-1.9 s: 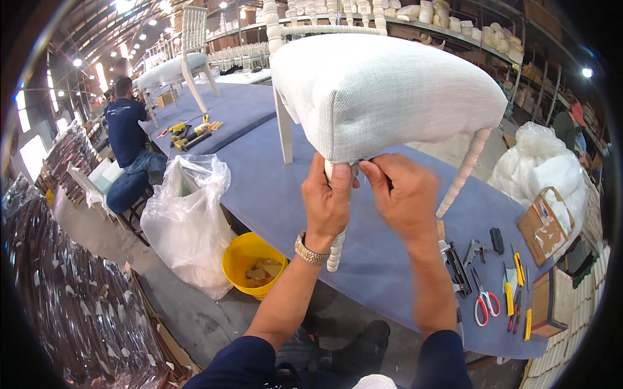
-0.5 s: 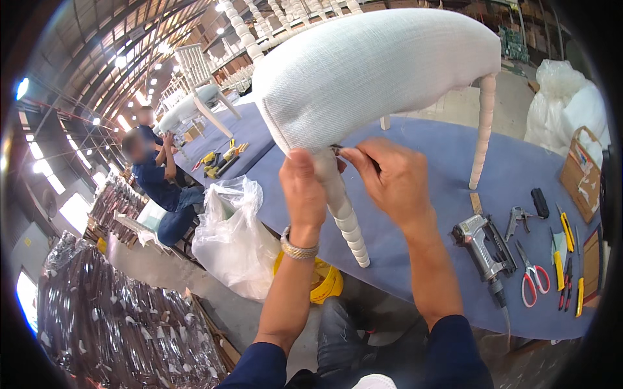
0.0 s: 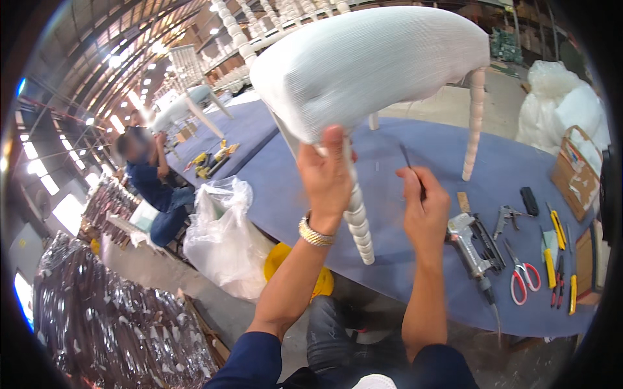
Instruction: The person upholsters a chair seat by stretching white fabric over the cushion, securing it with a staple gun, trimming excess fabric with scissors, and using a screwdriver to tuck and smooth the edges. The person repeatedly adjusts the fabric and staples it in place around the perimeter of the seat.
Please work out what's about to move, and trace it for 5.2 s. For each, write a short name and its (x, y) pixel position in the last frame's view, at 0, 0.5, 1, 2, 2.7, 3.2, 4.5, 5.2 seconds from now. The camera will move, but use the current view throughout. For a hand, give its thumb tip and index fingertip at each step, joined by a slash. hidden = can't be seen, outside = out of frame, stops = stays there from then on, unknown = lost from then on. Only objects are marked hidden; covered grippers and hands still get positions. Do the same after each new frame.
white upholstered wooden chair: (355, 73) (441, 69) (455, 70) (447, 73) (460, 66) (458, 59) (389, 72) (361, 76)
thin dark metal tucking tool: (410, 165) (414, 161) (402, 137) (404, 168) hidden hidden (461, 198) (444, 166)
left hand: (327, 125)/(347, 136) (404, 92)/(406, 59) (414, 122)/(461, 103) (404, 134)/(464, 79) (419, 144)/(447, 121) (416, 135)/(453, 110) (272, 107)/(292, 109) (235, 104)/(214, 81)
right hand: (405, 170)/(399, 175) (408, 166)/(394, 164) (395, 140)/(380, 136) (412, 184)/(405, 179) (443, 123)/(443, 119) (435, 116)/(440, 113) (456, 204)/(441, 206) (457, 192)/(439, 195)

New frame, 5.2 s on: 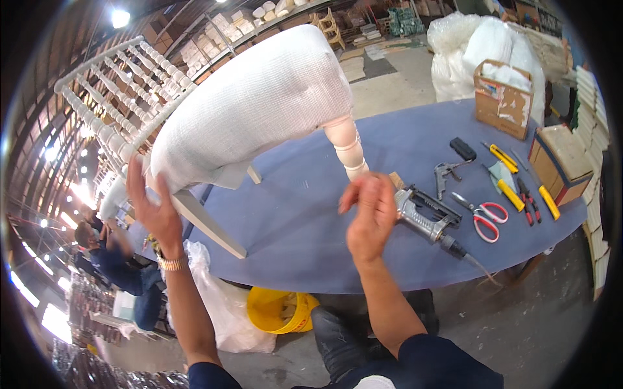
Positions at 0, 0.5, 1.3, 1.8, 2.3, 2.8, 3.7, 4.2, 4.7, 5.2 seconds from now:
white upholstered wooden chair: (248, 112) (274, 110) (291, 96) (308, 76) (309, 70) (310, 70) (284, 96) (259, 112) (235, 119) (238, 117)
thin dark metal tucking tool: (352, 155) (328, 138) (337, 125) (342, 118) (353, 115) (353, 116) (477, 178) (482, 186) stops
yellow and black handled screwdriver: (505, 189) (505, 189) (505, 189) (505, 189) (505, 189) (505, 189) (505, 189) (507, 184) (355, 151) (333, 148)
left hand: (159, 173)/(136, 158) (306, 131)/(343, 45) (303, 133)/(334, 97) (321, 130)/(340, 108) (314, 128)/(340, 110) (314, 133)/(337, 113) (280, 110)/(282, 62) (268, 163)/(281, 148) (316, 98)/(352, 97) (322, 94)/(359, 100)
right hand: (372, 176)/(358, 186) (319, 149)/(298, 169) (348, 174)/(339, 174) (336, 124)/(336, 121) (332, 120)/(336, 123) (331, 123)/(337, 125) (475, 186)/(475, 179) (509, 192)/(516, 184) (423, 167)/(420, 133) (421, 164)/(410, 124)

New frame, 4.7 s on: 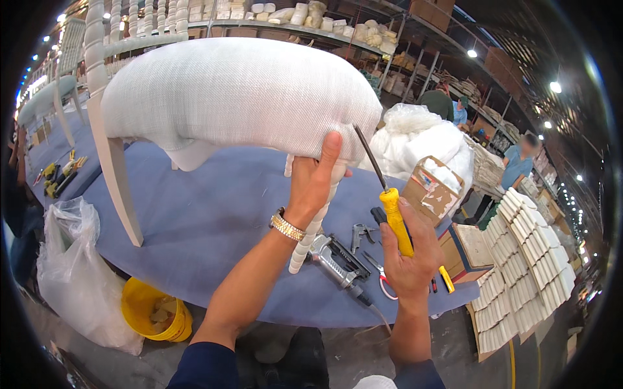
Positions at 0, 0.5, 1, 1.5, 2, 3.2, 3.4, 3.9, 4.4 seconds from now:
white upholstered wooden chair: (234, 97) (235, 97) (237, 92) (241, 89) (245, 88) (334, 77) (337, 62) (338, 71) (337, 79)
yellow and black handled screwdriver: (389, 202) (383, 195) (374, 194) (368, 198) (376, 197) (414, 264) (405, 266) (390, 186) (400, 170)
left hand: (333, 131)/(343, 143) (336, 130)/(347, 149) (333, 131)/(347, 161) (318, 126)/(336, 152) (313, 126)/(332, 149) (335, 152)/(361, 115) (340, 165)/(347, 132) (334, 167)/(336, 129) (331, 164)/(330, 136)
right hand: (384, 226)/(401, 202) (387, 224)/(400, 193) (370, 217)/(383, 196) (355, 212)/(357, 191) (358, 202)/(363, 188) (410, 269)/(413, 272) (399, 272)/(404, 273) (350, 236)/(357, 213) (365, 220)/(374, 198)

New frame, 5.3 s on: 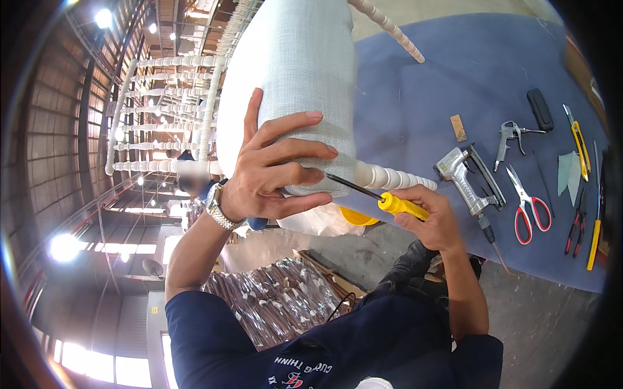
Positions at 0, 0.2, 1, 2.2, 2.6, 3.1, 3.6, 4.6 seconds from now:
white upholstered wooden chair: (287, 92) (288, 90) (252, 109) (258, 128) (257, 124) (274, 116) (251, 129) (292, 101)
yellow and black handled screwdriver: (386, 201) (380, 198) (456, 215) (515, 223) stops
left hand: (326, 198)/(308, 186) (327, 199)/(307, 189) (334, 196)/(339, 121) (339, 178)/(350, 141) (335, 174)/(346, 132) (295, 174)/(247, 121) (286, 192)/(259, 98) (300, 190)/(241, 129)
right hand: (393, 218)/(390, 194) (387, 213)/(388, 190) (481, 200)/(454, 198) (365, 164)/(377, 136) (359, 163)/(375, 135) (314, 170)/(347, 105) (303, 166)/(353, 96) (345, 196)/(364, 130)

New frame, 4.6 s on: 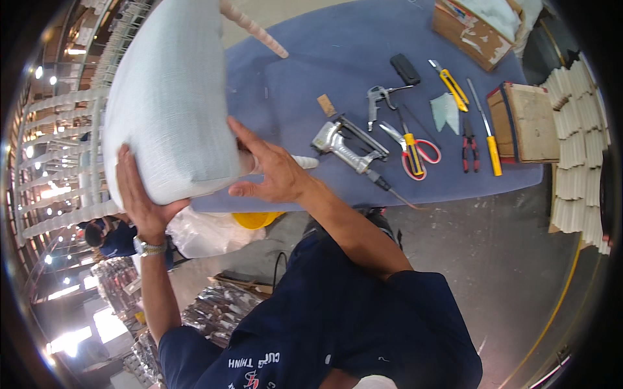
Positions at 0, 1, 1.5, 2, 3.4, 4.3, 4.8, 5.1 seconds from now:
white upholstered wooden chair: (170, 112) (134, 125) (132, 132) (132, 135) (140, 140) (150, 133) (123, 77) (110, 68)
thin dark metal tucking tool: (419, 123) (267, 131) (204, 164) (201, 166) (344, 82) (429, 136) stops
left hand: (193, 199)/(128, 152) (234, 194)/(218, 138) (237, 184)/(222, 131) (238, 179)/(222, 130) (239, 194)/(213, 124) (212, 155)/(182, 140) (141, 19)/outside (135, 1)/outside
right hand: (236, 190)/(239, 124) (297, 122)/(284, 115) (236, 150)/(233, 144) (232, 156)/(224, 151) (346, 84)/(357, 84) (307, 124)/(301, 116) (217, 37)/(230, 42) (170, 57)/(175, 45)

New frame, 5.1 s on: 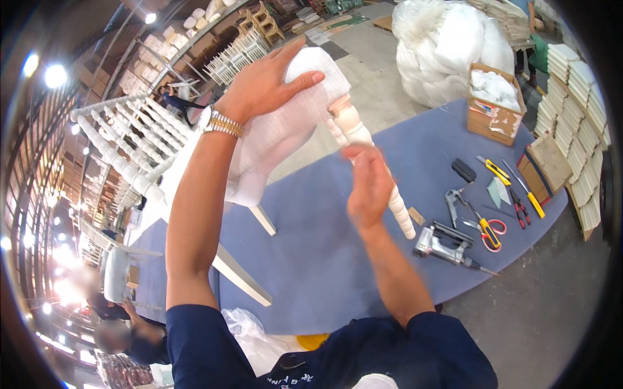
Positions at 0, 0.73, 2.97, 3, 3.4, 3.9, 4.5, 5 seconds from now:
white upholstered wooden chair: (248, 141) (259, 109) (258, 131) (255, 131) (254, 121) (256, 119) (258, 112) (261, 111)
thin dark metal tucking tool: (497, 210) (497, 210) hidden hidden (351, 87) (358, 80) (357, 84) (348, 91)
left hand: (317, 77)/(297, 44) (308, 98)/(287, 38) (308, 108)/(298, 48) (307, 108)/(297, 49) (303, 109)/(290, 47) (312, 110)/(292, 48) (308, 119)/(317, 68) (310, 116)/(312, 61)
right hand: (355, 151)/(348, 142) (305, 116)/(296, 106) (489, 185)/(490, 184) (485, 171)/(485, 170) (367, 89)/(369, 84) (355, 90)/(356, 85) (365, 92)/(369, 88) (361, 97)/(365, 92)

